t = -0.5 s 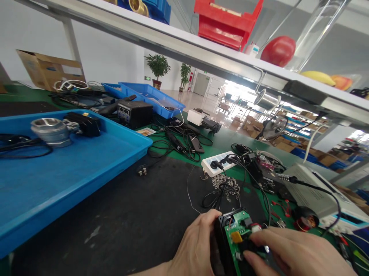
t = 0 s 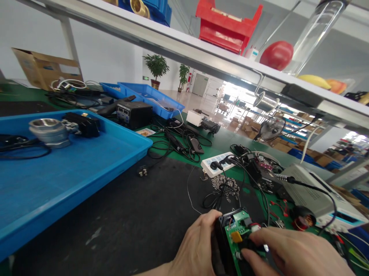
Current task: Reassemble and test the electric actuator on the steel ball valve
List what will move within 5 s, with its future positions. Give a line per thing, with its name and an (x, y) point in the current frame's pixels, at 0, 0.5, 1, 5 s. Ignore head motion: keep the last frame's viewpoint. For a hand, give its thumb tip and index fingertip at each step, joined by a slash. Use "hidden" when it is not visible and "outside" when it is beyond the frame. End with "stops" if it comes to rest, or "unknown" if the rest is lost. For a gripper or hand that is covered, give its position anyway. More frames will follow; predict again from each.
steel ball valve with black electric actuator and green circuit board: (238, 247) (239, 247) (241, 249) (231, 221)
left hand: (235, 274)/(221, 215) outside/(225, 213) outside/(227, 213) (220, 224)/(211, 204)

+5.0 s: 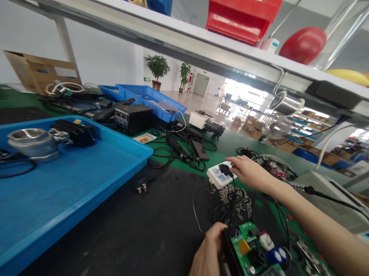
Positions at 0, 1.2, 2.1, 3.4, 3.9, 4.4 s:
steel ball valve with black electric actuator and green circuit board: (253, 255) (258, 271) (260, 262) (255, 267) (257, 265) outside
left hand: (238, 259)/(224, 227) outside/(228, 229) (238, 251)/(259, 242) unknown
right hand: (232, 167)/(228, 160) outside/(292, 244) outside/(272, 225) outside/(271, 225) outside/(270, 225) outside/(274, 231)

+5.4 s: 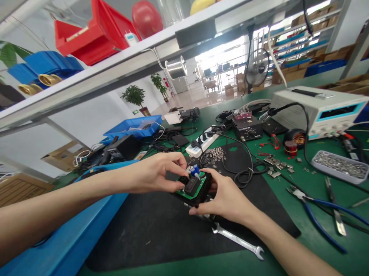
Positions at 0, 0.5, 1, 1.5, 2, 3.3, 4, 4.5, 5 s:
steel ball valve with black electric actuator and green circuit board: (196, 193) (195, 192) (182, 194) (177, 189) (171, 192) (168, 196) stops
left hand: (182, 186)/(189, 186) (178, 186)/(184, 188) (162, 182)/(170, 181) (158, 181)/(165, 177) (155, 187)/(161, 183) (152, 192)/(157, 186) stops
right hand: (192, 217)/(196, 173) (194, 218)/(193, 172) (183, 177)/(182, 166) (174, 170)/(172, 168) (167, 174)/(168, 171) (162, 178)/(167, 173) stops

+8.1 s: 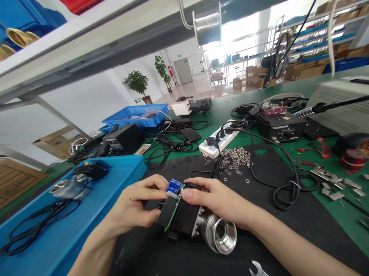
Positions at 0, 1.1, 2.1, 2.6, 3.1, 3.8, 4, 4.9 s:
steel ball valve with black electric actuator and green circuit board: (191, 219) (191, 218) (191, 219) (191, 218) (191, 218) (192, 218) (191, 217) (215, 193)
left hand: (164, 208)/(172, 202) (164, 207)/(173, 201) (164, 208)/(172, 202) (165, 208)/(172, 201) (165, 207)/(173, 202) (165, 208)/(173, 202) (165, 206)/(172, 201) (179, 187)/(183, 168)
right hand: (185, 198)/(183, 182) (186, 197)/(183, 181) (186, 197)/(183, 181) (186, 197)/(183, 182) (185, 198)/(183, 182) (186, 197)/(183, 182) (186, 195)/(183, 182) (218, 163)/(205, 169)

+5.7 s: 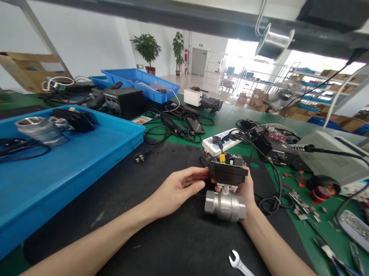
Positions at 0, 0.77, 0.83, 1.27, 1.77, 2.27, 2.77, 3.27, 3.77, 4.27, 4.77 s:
steel ball valve with black electric actuator and green circuit board: (227, 184) (226, 185) (226, 185) (219, 191) (227, 201) (228, 194) (225, 193) (224, 191) (225, 191) (225, 194) (225, 198)
left hand: (206, 185)/(211, 172) (205, 182)/(212, 171) (205, 182)/(212, 171) (204, 184)/(202, 179) (219, 228)/(212, 168) (228, 198)/(226, 171) (225, 194)/(225, 170) (224, 188)/(223, 172) (224, 188)/(224, 170) (224, 194)/(224, 171) (224, 200)/(225, 172)

